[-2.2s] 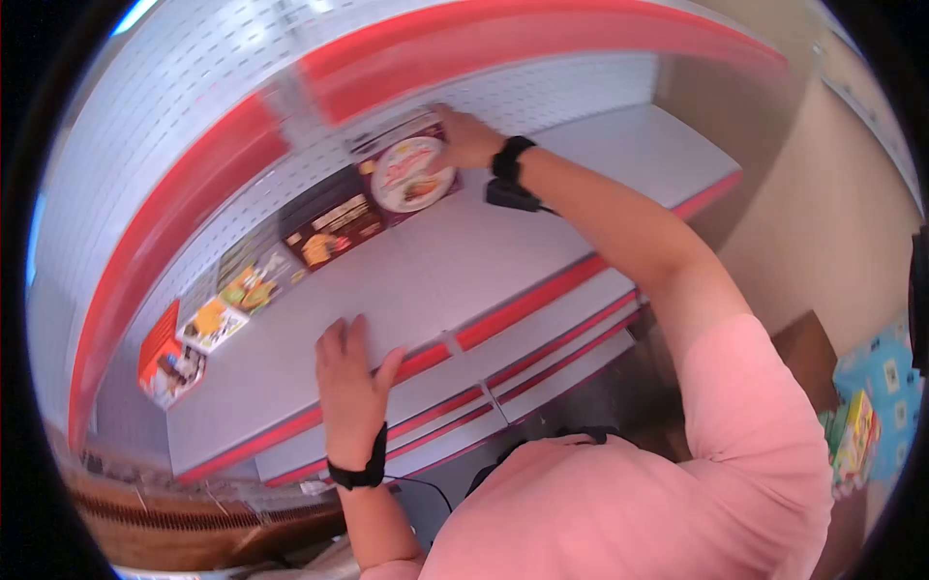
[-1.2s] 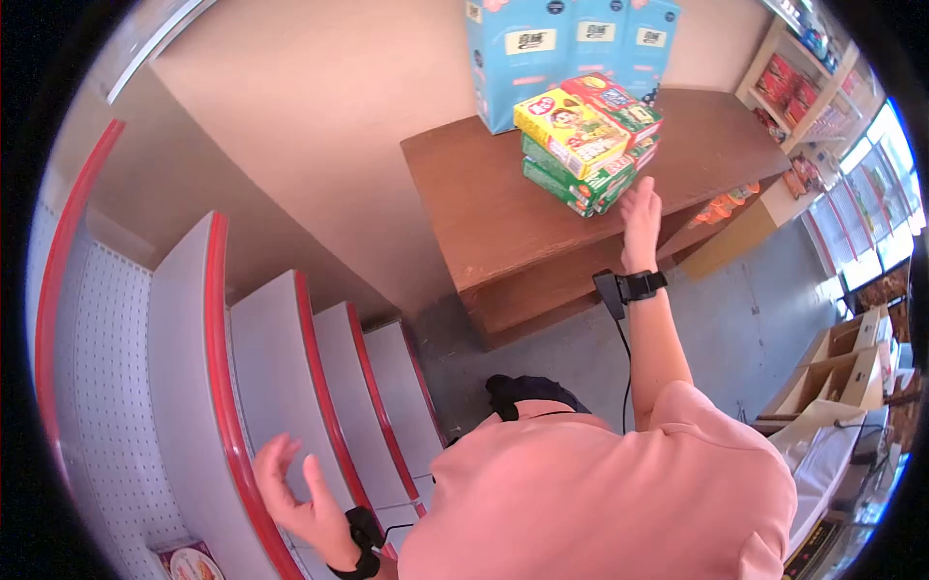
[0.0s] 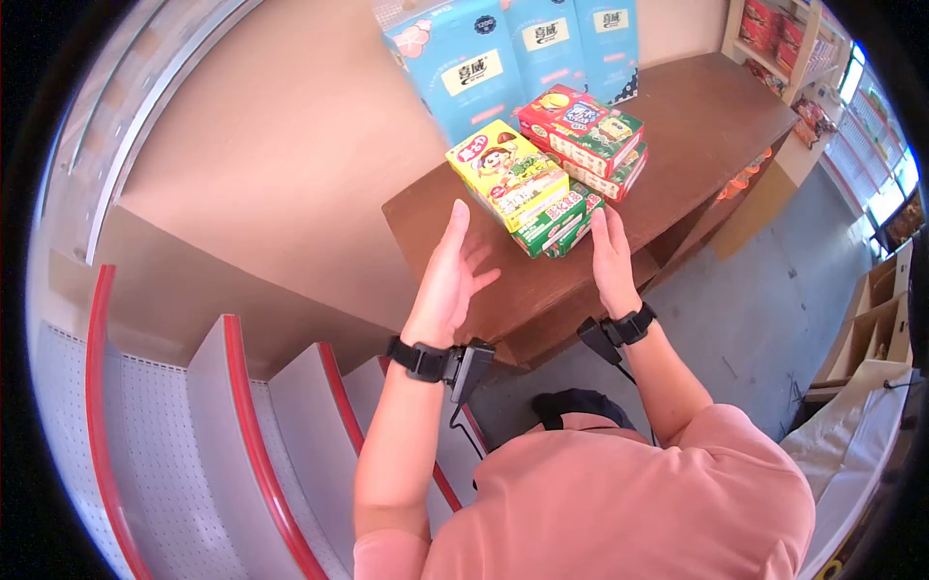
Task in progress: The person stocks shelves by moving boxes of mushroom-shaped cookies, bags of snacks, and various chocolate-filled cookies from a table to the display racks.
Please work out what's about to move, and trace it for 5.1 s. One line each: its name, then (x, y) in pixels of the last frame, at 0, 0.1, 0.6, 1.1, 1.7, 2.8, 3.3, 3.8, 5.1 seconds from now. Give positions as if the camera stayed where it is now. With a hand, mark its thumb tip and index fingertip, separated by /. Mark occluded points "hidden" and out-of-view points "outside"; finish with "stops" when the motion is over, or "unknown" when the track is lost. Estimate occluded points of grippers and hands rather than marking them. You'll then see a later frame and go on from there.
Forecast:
stack of yellow and green cookie boxes: (523, 188) (518, 188) (493, 191) (484, 220) (479, 255) (385, 264) (318, 315) (222, 450) (224, 466)
left hand: (459, 207)/(468, 225) (457, 192)/(479, 214) (480, 194)/(496, 187) (479, 257)/(486, 235) (490, 329)/(476, 281) (421, 331)/(354, 276) (384, 338)/(304, 340) (264, 424)/(227, 457) (287, 344)/(267, 353)
right hand: (601, 209)/(591, 200) (591, 209)/(584, 202) (544, 183)/(528, 192) (530, 216)/(549, 196) (502, 290)/(523, 191) (407, 184)/(361, 222) (298, 239)/(274, 296) (152, 397)/(174, 448) (254, 231)/(251, 238)

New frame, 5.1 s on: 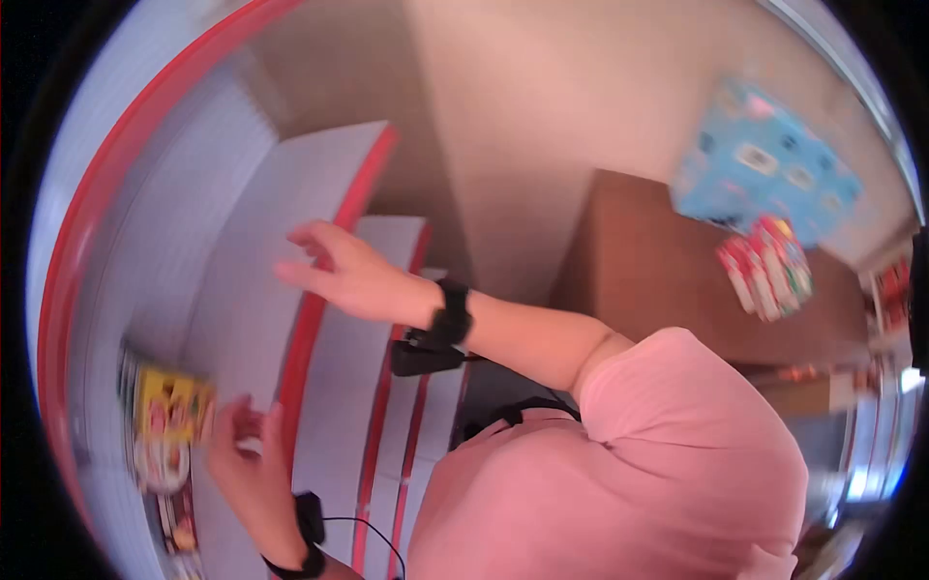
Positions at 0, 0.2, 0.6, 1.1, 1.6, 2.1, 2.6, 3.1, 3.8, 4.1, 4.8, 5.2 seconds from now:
stack of red cookie boxes: (765, 268) (765, 268) (765, 268) (801, 229) (723, 254) (718, 253) (681, 261) (378, 240) (214, 331) (206, 334) (190, 334) (190, 342)
left hand: (268, 411)/(248, 402) (370, 387)/(352, 367) (509, 347)/(502, 318) (723, 255)/(672, 245) (687, 250)/(692, 243) (666, 331)/(660, 217) (655, 335)/(655, 220) (481, 318)/(372, 222) (254, 362)/(198, 367) (257, 369)/(204, 376) (245, 506)/(224, 503) (249, 500)/(225, 497)
right hand: (281, 272)/(296, 244) (567, 190)/(591, 150) (845, 229)/(815, 243) (814, 229)/(776, 221) (737, 234)/(697, 239) (771, 252)/(728, 213) (744, 249)/(704, 226) (522, 121)/(447, 151) (194, 263)/(212, 290) (241, 345)/(214, 276) (240, 355)/(213, 335) (238, 360)/(207, 334)

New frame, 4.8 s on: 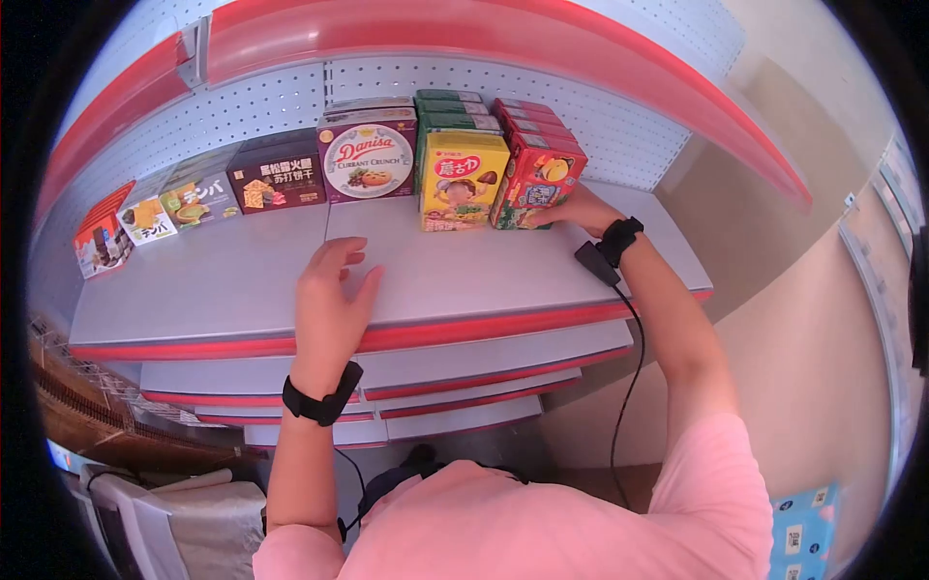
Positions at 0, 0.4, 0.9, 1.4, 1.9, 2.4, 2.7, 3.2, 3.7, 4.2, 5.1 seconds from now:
stack of red cookie boxes: (536, 164) (533, 168) (562, 177) hidden hidden hidden hidden hidden hidden hidden hidden
left hand: (374, 272)/(364, 240) (386, 275)/(373, 241) (550, 419)/(564, 402) (635, 559)/(645, 551) outside unknown
right hand: (529, 225)/(521, 180) (528, 227)/(521, 175) (639, 335)/(651, 311) outside outside unknown

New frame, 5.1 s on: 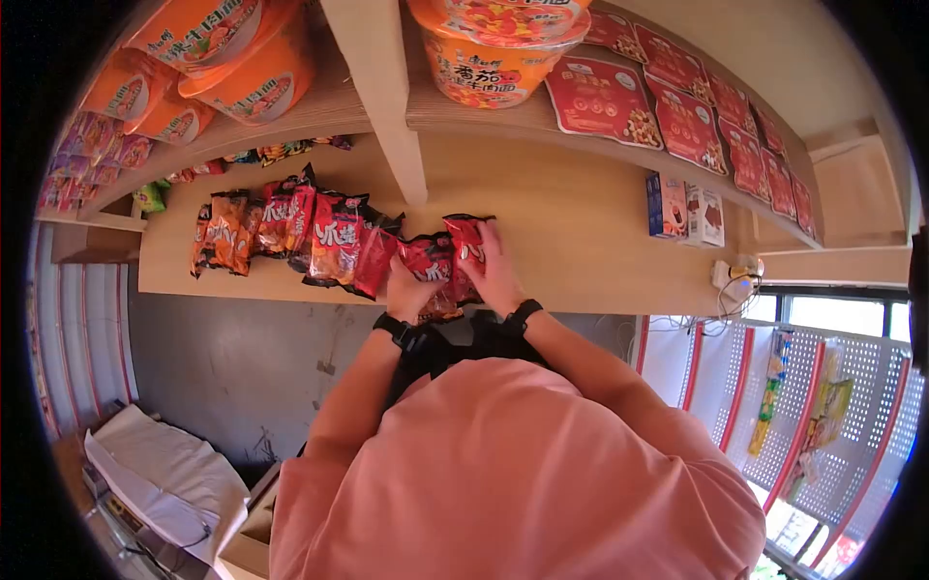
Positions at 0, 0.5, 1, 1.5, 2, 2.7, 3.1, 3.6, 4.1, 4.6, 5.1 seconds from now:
pair of red snack bags: (447, 265) (457, 274) (479, 266) (497, 181) (470, 107) (452, 123) (456, 120) (445, 130) (452, 125) (444, 169) (444, 169)
pair of red snack bags: (350, 245) (350, 245) (350, 245) (350, 245) (350, 245) (350, 245) (350, 245) (350, 245) (350, 245) (350, 245) (354, 271)
left hand: (442, 281)/(402, 253) (445, 282)/(430, 262) (459, 257)/(463, 250) (429, 269)/(419, 259) (432, 275)/(420, 268) (433, 276)/(421, 269) (433, 275)/(421, 268) (432, 277)/(420, 272) (433, 278)/(421, 272) (430, 280)/(423, 273) (434, 291)/(430, 271)
right hand: (460, 261)/(482, 220) (475, 265)/(470, 251) (485, 271)/(478, 258) (501, 186)/(504, 172) (480, 118)/(472, 119) (455, 133)/(452, 139) (456, 134)/(447, 136) (461, 152)/(457, 150) (484, 142)/(474, 134) (409, 274)/(409, 260) (348, 299)/(336, 269)

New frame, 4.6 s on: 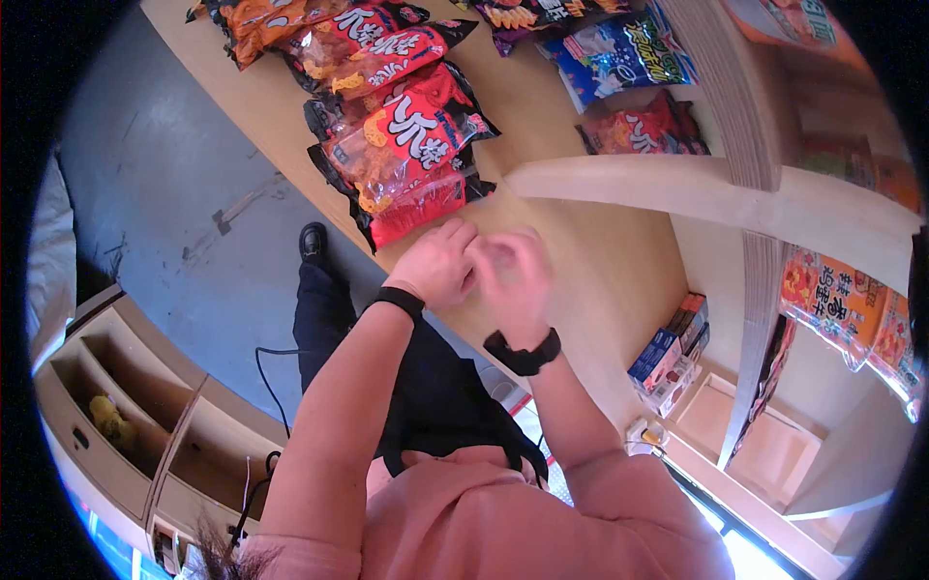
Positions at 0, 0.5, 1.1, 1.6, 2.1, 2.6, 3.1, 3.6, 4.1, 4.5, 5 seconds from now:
pair of red snack bags: (405, 159) (404, 170) (500, 268) (516, 281) (505, 292) (501, 299) (519, 317) (582, 317) (665, 200) (658, 200) (663, 215)
left hand: (476, 270)/(475, 254) (472, 293)/(487, 260) (424, 305)/(412, 290) (490, 285)/(465, 238) (484, 290)/(466, 262) (484, 295)/(459, 243) (513, 314)/(484, 264) (543, 318)/(540, 273) (440, 235)/(430, 223) stops
right hand: (478, 253)/(498, 235) (348, 203)/(376, 139) (451, 313)/(450, 257) (545, 310)/(538, 293) (517, 304)/(534, 282) (492, 297)/(527, 277) (538, 296)/(515, 290) (567, 317)/(577, 289) (667, 196)/(678, 189) (650, 192)/(653, 186) (573, 263)/(580, 263)

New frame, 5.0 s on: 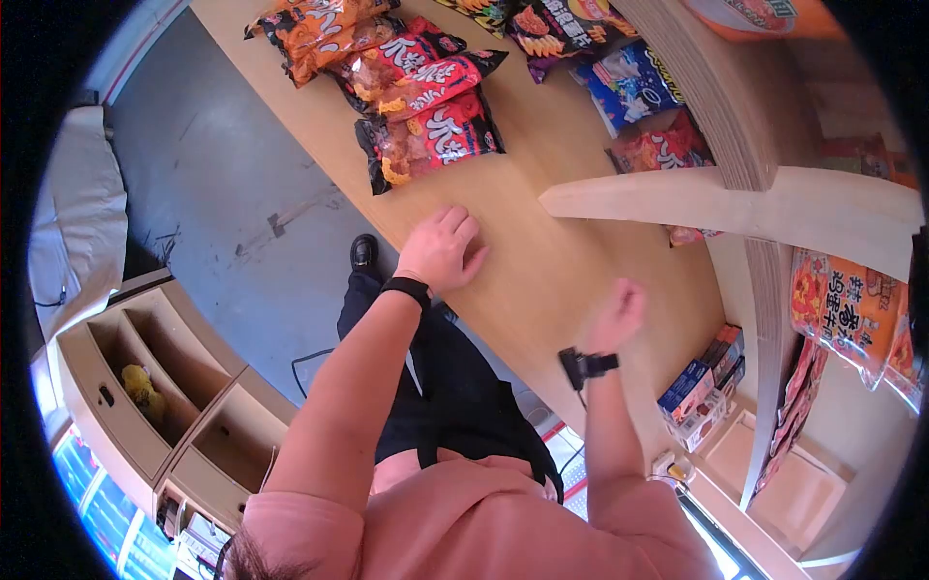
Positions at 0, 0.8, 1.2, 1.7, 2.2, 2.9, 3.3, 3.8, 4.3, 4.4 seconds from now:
pair of red snack bags: (431, 120) (441, 163) (491, 249) (493, 258) (523, 280) (665, 266) (644, 183) (631, 179) (627, 169) (623, 162)
left hand: (480, 248)/(468, 234) (390, 264)/(378, 258) (448, 242)/(424, 210) (466, 258)/(452, 224) (521, 317)/(500, 262) (480, 221)/(467, 195) (453, 210)/(447, 206) stops
right hand: (612, 282)/(620, 282) (421, 188)/(415, 143) (501, 301)/(491, 265) (539, 318)/(559, 302) (548, 289)/(538, 279) (647, 266)/(677, 254) (628, 198)/(668, 191) (627, 202)/(671, 204) (633, 210)/(649, 203) (644, 231)/(655, 229)

